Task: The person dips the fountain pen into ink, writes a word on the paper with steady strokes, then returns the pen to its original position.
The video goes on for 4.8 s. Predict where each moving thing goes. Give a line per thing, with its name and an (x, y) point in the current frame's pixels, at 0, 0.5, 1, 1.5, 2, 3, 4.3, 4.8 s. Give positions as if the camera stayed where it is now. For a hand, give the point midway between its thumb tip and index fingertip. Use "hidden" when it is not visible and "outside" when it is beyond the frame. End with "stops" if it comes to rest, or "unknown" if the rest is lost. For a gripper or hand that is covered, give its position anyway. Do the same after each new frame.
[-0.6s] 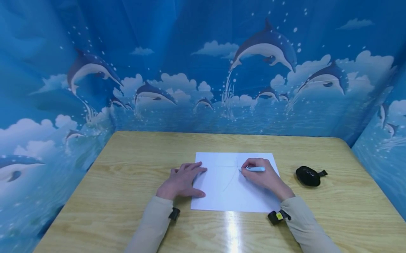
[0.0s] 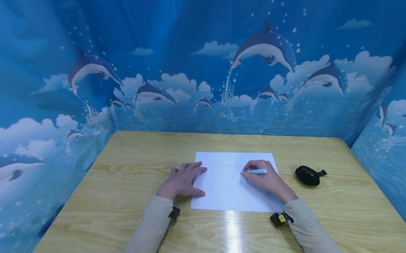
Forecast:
light blue fountain pen: (254, 171) (256, 174) (257, 176) (259, 180) (262, 183) (268, 188) (283, 176) (298, 173)
right hand: (243, 173) (244, 175) (245, 177) (247, 181) (249, 184) (254, 190) (272, 170) (288, 169)

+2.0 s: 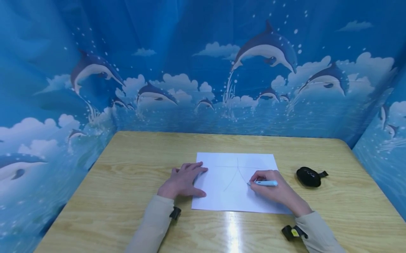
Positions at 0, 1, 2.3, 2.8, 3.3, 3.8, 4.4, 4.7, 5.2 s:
light blue fountain pen: (263, 183) (269, 188) (284, 177) (299, 174) (319, 177) (333, 175) (333, 179) (331, 182) (327, 182)
right hand: (250, 185) (255, 190) (273, 171) (289, 170) (311, 173) (329, 174) (337, 185) (334, 186) (331, 189)

